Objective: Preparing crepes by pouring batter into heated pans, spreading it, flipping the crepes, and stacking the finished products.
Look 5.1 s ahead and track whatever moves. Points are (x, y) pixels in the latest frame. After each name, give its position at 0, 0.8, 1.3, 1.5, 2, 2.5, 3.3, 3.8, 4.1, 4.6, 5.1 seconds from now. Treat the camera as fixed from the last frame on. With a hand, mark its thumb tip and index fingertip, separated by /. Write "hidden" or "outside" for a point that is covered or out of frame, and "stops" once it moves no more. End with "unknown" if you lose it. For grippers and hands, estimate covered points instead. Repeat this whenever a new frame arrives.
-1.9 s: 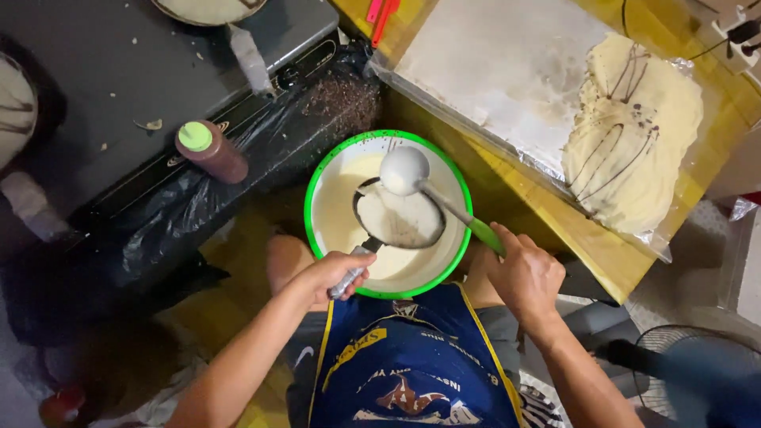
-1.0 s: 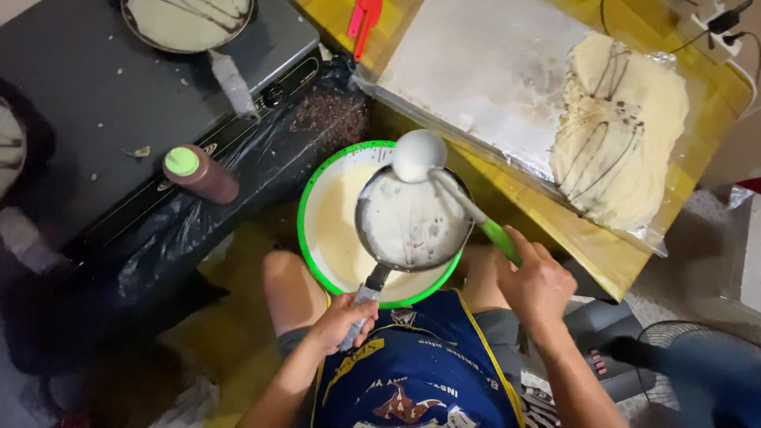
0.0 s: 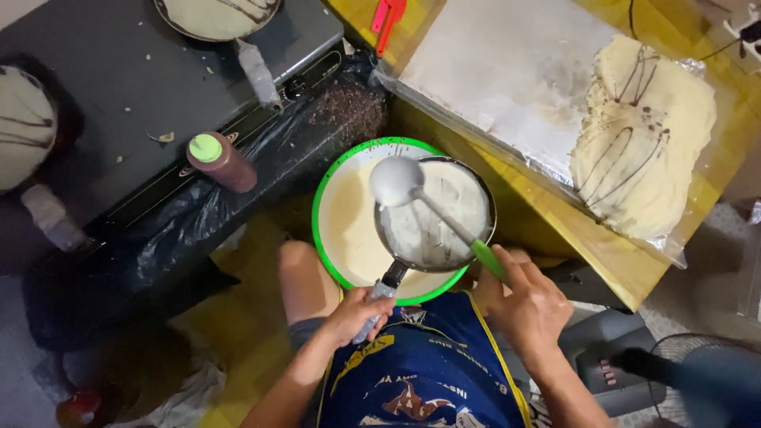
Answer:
small black frying pan with wrapped handle: (435, 215) (394, 215) (370, 202) (375, 203) outside outside (223, 19) stops
small black frying pan with wrapped handle: (218, 11) (218, 11) (218, 11) outside outside (706, 72) (672, 29) (341, 94) (134, 241) (290, 233) (415, 228)
metal ladle with green handle: (438, 214) (436, 264) (457, 274) stops
chocolate squeeze bottle with green cap: (222, 162) (222, 162) (222, 162) (222, 162) (222, 162) (222, 162) (222, 162) (222, 162) (222, 162) (365, 227) (482, 229)
left hand: (393, 300)/(386, 310) (337, 279)/(330, 290) (366, 287)/(356, 301) (369, 275)/(371, 293) (254, 59)/(269, 80) (203, 84)/(228, 93) (376, 243)/(372, 250) (405, 242)/(384, 218) (228, 342)/(231, 349) (312, 328)/(310, 336) (396, 313)/(382, 331)
right hand: (495, 266)/(502, 244) (471, 286)/(458, 277) (378, 155)/(377, 139) (254, 64)/(251, 75) (503, 80)/(476, 74) (648, 186)/(650, 184) (718, 112)/(727, 67) (408, 210)/(393, 245) (254, 207)/(277, 168) (342, 248)/(346, 203) (468, 258)/(473, 222)

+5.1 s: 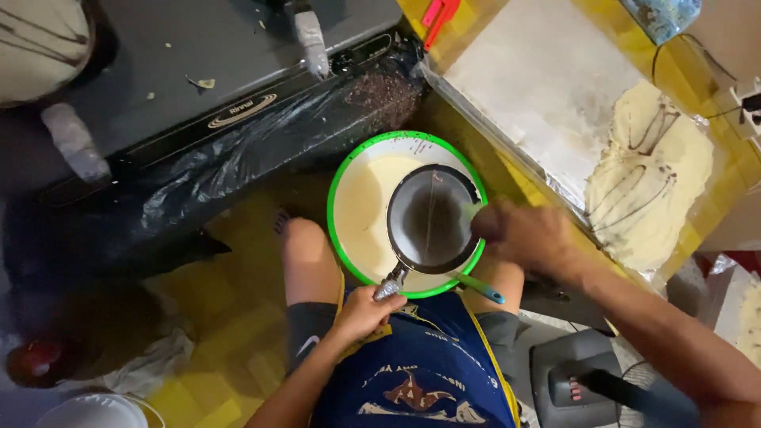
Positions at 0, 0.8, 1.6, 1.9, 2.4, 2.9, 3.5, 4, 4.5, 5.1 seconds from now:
small black frying pan with wrapped handle: (435, 219) (52, 232) (399, 193) (403, 188) (381, 162) (404, 150) (454, 201) (481, 199) (459, 184) (450, 207)
metal ladle with green handle: (466, 281) (466, 281) (490, 234) (476, 230) (457, 181) (464, 195) (471, 204) (485, 216) (490, 221) (455, 266)
chocolate squeeze bottle with green cap: (505, 229) (272, 114) (276, 108) stops
left hand: (404, 298)/(386, 313) (259, 309)/(242, 319) (346, 257)/(321, 262) (358, 243)/(340, 257) (351, 223)/(344, 248) (395, 247)/(392, 260) (403, 256)/(385, 269) (412, 276)/(400, 288) (401, 267)/(389, 281) (355, 259)/(347, 262)
right hand: (488, 255)/(495, 221) (256, 144)/(289, 90) (536, 266)/(534, 266) (529, 273)/(530, 253) (510, 242)/(513, 212) (526, 266)/(525, 234) (506, 261)/(514, 239) (536, 281)/(543, 257) (529, 284)/(542, 263) (478, 288)/(477, 288)

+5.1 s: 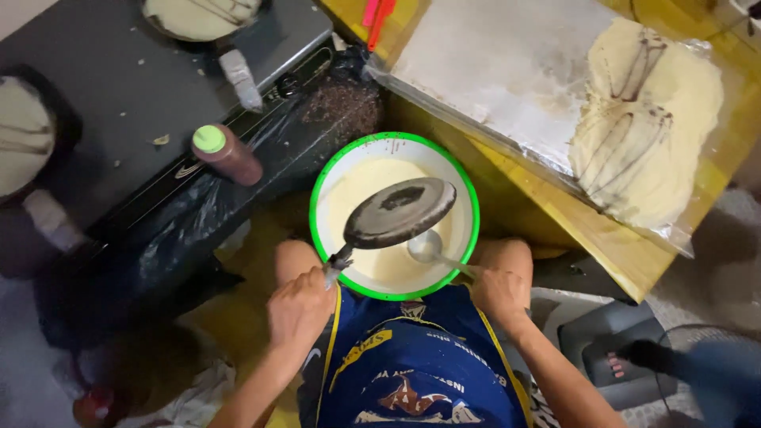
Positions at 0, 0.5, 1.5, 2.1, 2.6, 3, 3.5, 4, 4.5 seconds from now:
small black frying pan with wrapped handle: (400, 213) (370, 203) (17, 123) (21, 130) (15, 135) (11, 139) (6, 144) stops
small black frying pan with wrapped handle: (17, 137) (17, 137) outside (506, 119) (631, 73) (647, 39) (440, 11) (159, 239) (308, 222)
chocolate squeeze bottle with green cap: (227, 153) (227, 153) (227, 153) (227, 153) (227, 153) (227, 153) (227, 153) (227, 153) (351, 241)
left hand: (325, 280)/(317, 285) (328, 282)/(328, 279) (130, 216)/(147, 231) (132, 149)/(137, 161) unknown
right hand: (472, 282)/(473, 281) (451, 282)/(471, 261) (148, 88)/(133, 101) (541, 215)/(515, 206) (640, 164)/(670, 130) (677, 119)/(694, 79) (485, 155)/(484, 155) (244, 196)/(269, 145) (338, 262)/(337, 206)

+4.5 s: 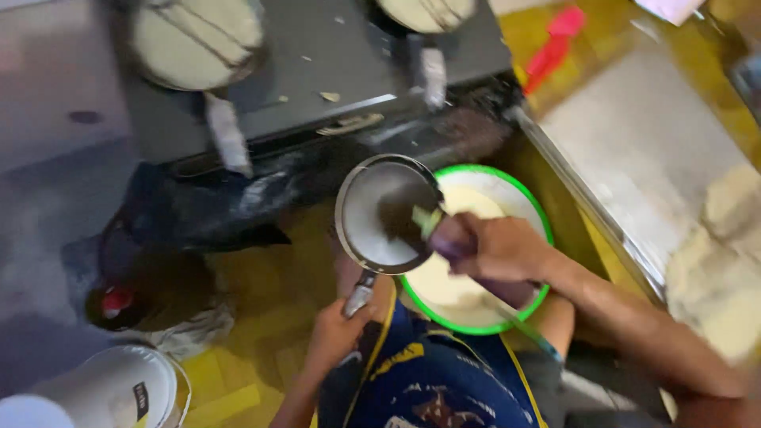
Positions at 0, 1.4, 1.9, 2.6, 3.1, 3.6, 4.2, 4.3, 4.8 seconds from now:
small black frying pan with wrapped handle: (389, 214) hidden (464, 126) outside (626, 378) (380, 233) (445, 236) (455, 239) (479, 239)
metal ladle with green handle: (521, 326) (521, 326) (521, 326) (521, 326) (521, 326) (521, 326) (514, 302) (523, 291) (544, 286)
chocolate squeeze bottle with green cap: (473, 254) (386, 139) stops
red spatula: (546, 63) (546, 63) (606, 60) outside outside (543, 85) (549, 91) stops
right hand: (452, 268)/(460, 216) (472, 119)/(472, 112) (582, 89)/(579, 73) outside outside (527, 118)/(540, 100) (541, 325)/(535, 328) (555, 323)/(550, 319) (589, 344)/(592, 322)

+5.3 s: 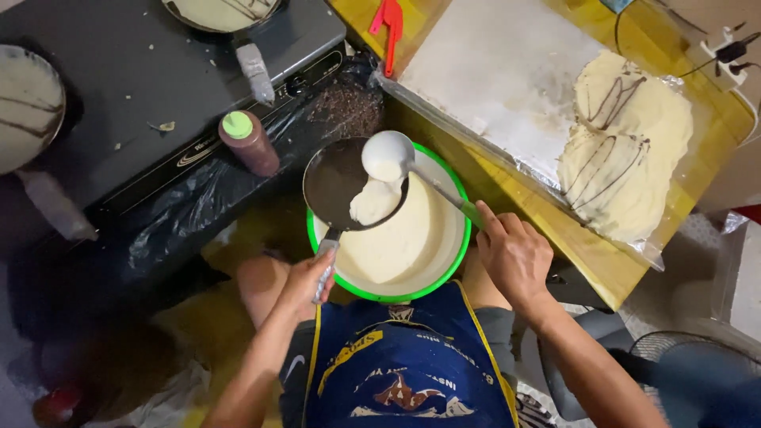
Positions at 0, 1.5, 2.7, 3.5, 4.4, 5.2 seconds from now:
small black frying pan with wrapped handle: (222, 7) (222, 7) (222, 7) outside (622, 111) (192, 165)
small black frying pan with wrapped handle: (354, 184) (445, 205) (380, 195) outside outside (225, 6)
metal ladle with green handle: (430, 184) (482, 195) (440, 270) (451, 278) stops
chocolate squeeze bottle with green cap: (249, 141) (249, 141) (249, 141) (249, 141) (249, 141) (264, 145)
left hand: (333, 252)/(332, 275) (390, 278)/(379, 288) (324, 264)/(312, 267) (268, 66)/(281, 89) (233, 71)/(244, 77) (319, 258)/(304, 259)
right hand: (485, 232)/(480, 205) (519, 253)/(526, 230) (445, 223)/(456, 227) (471, 73)/(441, 69) (633, 190)/(655, 166) (321, 236)/(310, 244)

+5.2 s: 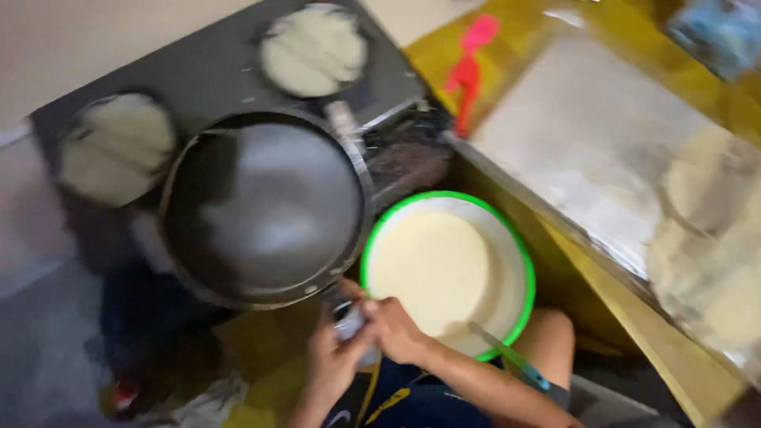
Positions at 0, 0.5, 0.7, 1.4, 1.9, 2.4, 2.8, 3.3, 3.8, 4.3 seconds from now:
small black frying pan with wrapped handle: (265, 209) (262, 283) (351, 279) (461, 289) (149, 299) (413, 262) (430, 262) (436, 257) (416, 234) (443, 209)
metal ladle with green handle: (504, 351) (504, 351) (504, 351) (504, 351) (498, 346) (492, 341) (535, 323) (502, 314) (506, 265) (512, 304)
chocolate squeeze bottle with green cap: (332, 196) (344, 198) (434, 311) (545, 333) (309, 193) stops
left hand: (371, 323)/(355, 319) (299, 391)/(298, 407) (357, 382)/(345, 398) (426, 379)/(418, 384) (294, 373)/(272, 374) (384, 354)/(355, 367) (385, 332)/(357, 337) (396, 310)/(385, 330) (384, 308)/(386, 329) (434, 312)/(427, 325)
right hand: (373, 293)/(361, 297) (321, 215)/(348, 181) (409, 330)/(413, 280) (522, 359)/(539, 324) (298, 217)/(322, 176) (505, 349)/(513, 333) (578, 348)/(573, 341) (572, 363)/(556, 331) (568, 325)/(559, 293) (593, 363)/(573, 337)

